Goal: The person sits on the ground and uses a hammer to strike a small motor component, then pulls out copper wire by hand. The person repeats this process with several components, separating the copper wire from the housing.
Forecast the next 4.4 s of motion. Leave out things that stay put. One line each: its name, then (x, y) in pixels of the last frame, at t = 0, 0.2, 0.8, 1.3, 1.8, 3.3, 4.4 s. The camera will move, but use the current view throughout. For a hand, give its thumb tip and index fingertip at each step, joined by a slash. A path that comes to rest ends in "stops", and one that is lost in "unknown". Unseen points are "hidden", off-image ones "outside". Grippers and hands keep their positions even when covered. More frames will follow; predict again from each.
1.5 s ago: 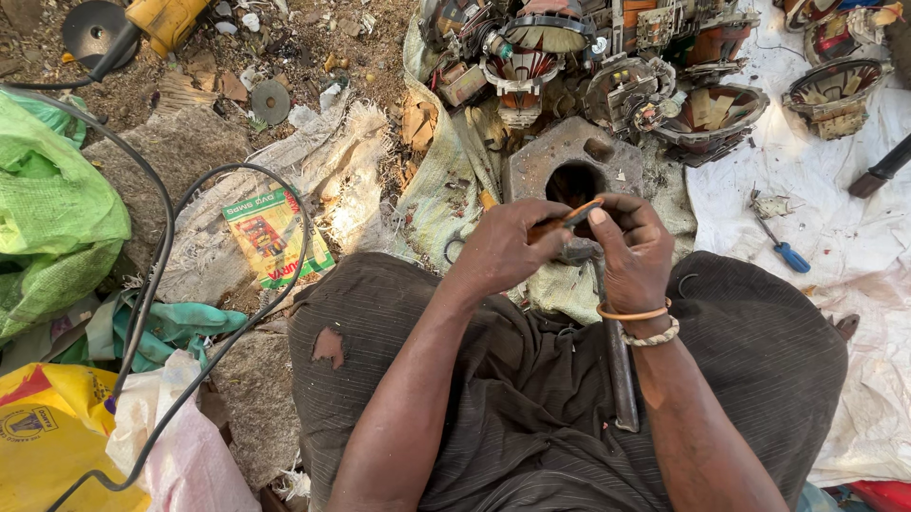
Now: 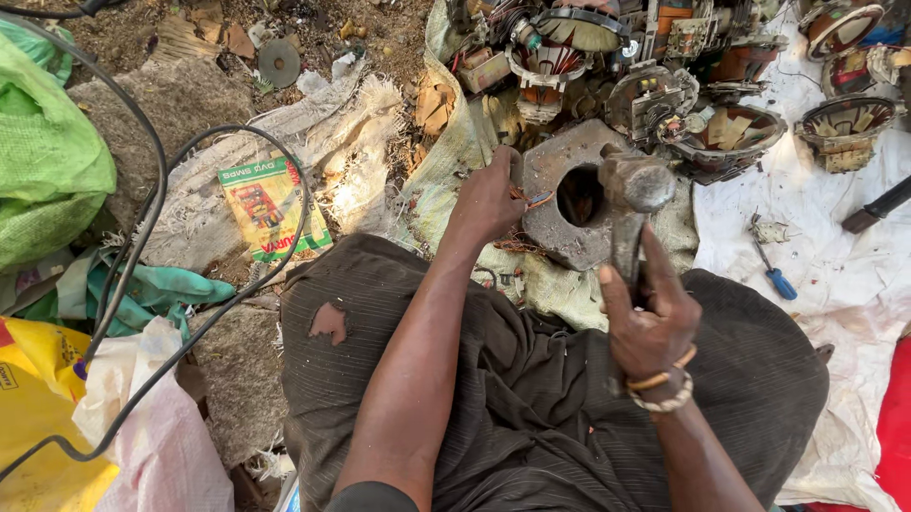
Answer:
metal-handled hammer: (625, 263) (588, 259) (587, 272) (599, 291) (633, 394) stops
small copper wire coil component: (531, 201) (522, 200) (527, 213) (520, 204) (551, 263) (571, 281) (566, 280)
left hand: (514, 207)/(513, 172) (521, 204)/(512, 159) (512, 197)/(497, 177) (508, 197)/(504, 189) (558, 250)/(565, 237) (573, 284)/(566, 271) (562, 271)/(561, 258)
right hand: (605, 272)/(647, 230) (571, 261)/(599, 222) (573, 270)/(601, 228) (592, 289)/(610, 254) (598, 272)/(604, 245) (591, 263)/(581, 259) (585, 272)/(570, 265)

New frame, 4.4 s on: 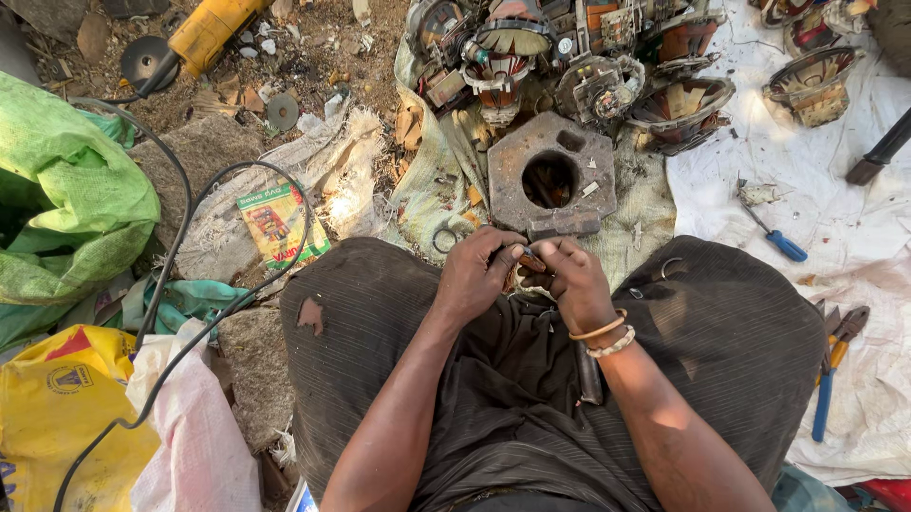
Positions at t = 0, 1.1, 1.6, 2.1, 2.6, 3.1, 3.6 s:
small copper wire coil component: (527, 259) (524, 239) (526, 243) (524, 237) (525, 244) (521, 246) (521, 263)
right hand: (542, 249)/(532, 246) (563, 232)/(539, 238) (554, 239)/(542, 237) (558, 241)/(550, 236) (551, 239)/(540, 230) (541, 242)/(535, 240) (536, 231)/(535, 222)

